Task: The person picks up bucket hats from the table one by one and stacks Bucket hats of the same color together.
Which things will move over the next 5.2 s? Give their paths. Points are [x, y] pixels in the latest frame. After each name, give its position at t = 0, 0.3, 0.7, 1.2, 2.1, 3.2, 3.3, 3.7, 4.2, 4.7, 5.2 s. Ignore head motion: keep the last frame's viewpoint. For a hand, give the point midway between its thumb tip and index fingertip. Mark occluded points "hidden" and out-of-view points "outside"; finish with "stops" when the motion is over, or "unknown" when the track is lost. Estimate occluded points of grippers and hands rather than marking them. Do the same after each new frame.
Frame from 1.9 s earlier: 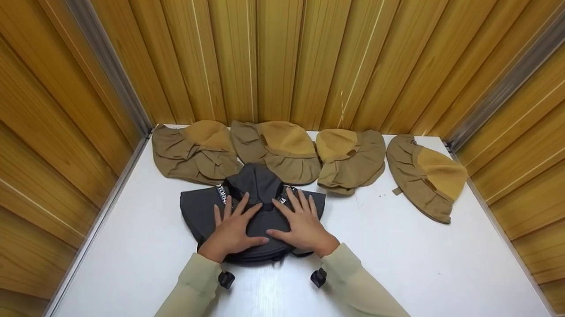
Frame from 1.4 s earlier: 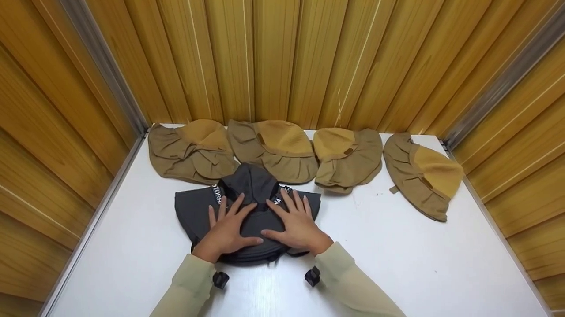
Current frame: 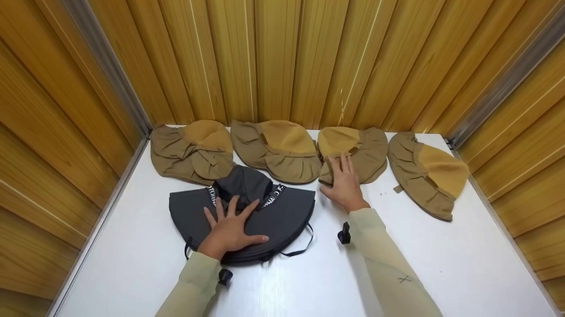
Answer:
tan bucket hat with knit crown: [352, 156] [353, 154] [363, 140] [379, 140] [366, 150] [306, 146] [321, 147] [344, 170] [351, 163] [346, 171] [366, 185]
right hand: [331, 173] [338, 172] [373, 154] [408, 154] [419, 160] [393, 171] [389, 169] [382, 178] [409, 174] [411, 178] [422, 188]

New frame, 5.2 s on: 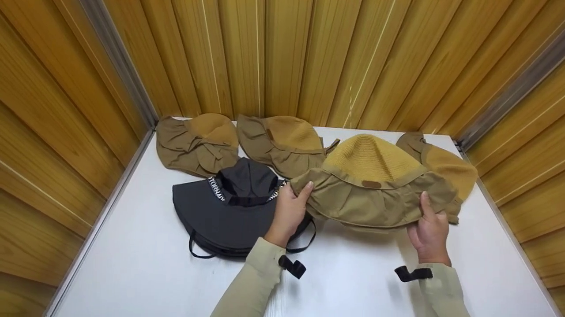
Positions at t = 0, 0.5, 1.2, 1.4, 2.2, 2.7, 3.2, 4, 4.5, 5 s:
tan bucket hat with knit crown: [373, 184] [381, 206] [383, 217] stops
tan bucket hat with knit crown: [447, 172] [447, 172] [447, 172] [447, 172] [436, 173] [436, 169] [440, 163] [448, 152] [437, 154] [400, 178]
left hand: [318, 184] [340, 207] [338, 219] [337, 219] [390, 242] [389, 244] [388, 243] [387, 243] [377, 208] [330, 160]
right hand: [430, 190] [434, 205] [441, 224] [440, 228] [460, 191] [455, 203] unknown

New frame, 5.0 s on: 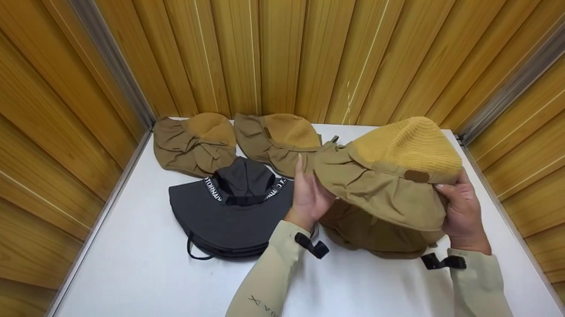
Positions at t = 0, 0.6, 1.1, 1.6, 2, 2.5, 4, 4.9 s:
tan bucket hat with knit crown: [390, 175] [373, 178] [375, 173] [388, 172] [394, 191] [390, 209] [381, 211] [381, 211]
left hand: [326, 157] [308, 152] [308, 159] [327, 171] [342, 202] [338, 215] [279, 136] [250, 135]
right hand: [445, 171] [438, 186] [454, 188] [449, 179] [450, 195] [450, 216] [366, 200] [365, 200]

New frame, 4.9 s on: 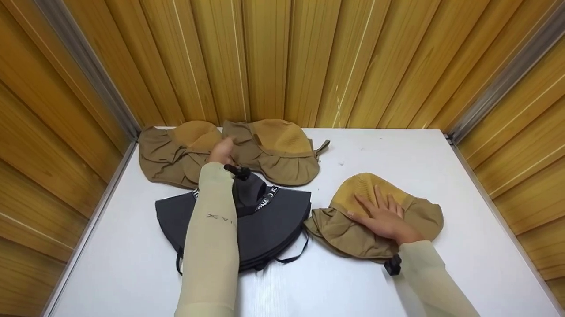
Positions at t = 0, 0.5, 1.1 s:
left hand: [239, 143] [251, 138] [252, 132]

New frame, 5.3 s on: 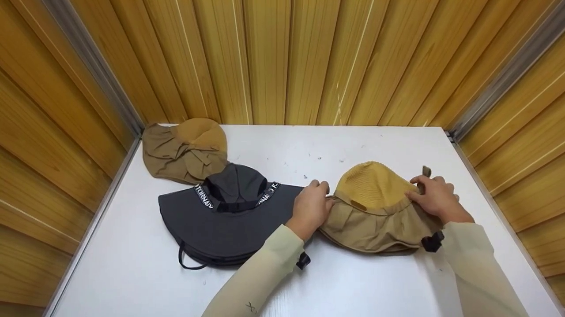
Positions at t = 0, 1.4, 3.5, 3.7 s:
left hand: [336, 200] [213, 159] unknown
right hand: [413, 190] [359, 203] stops

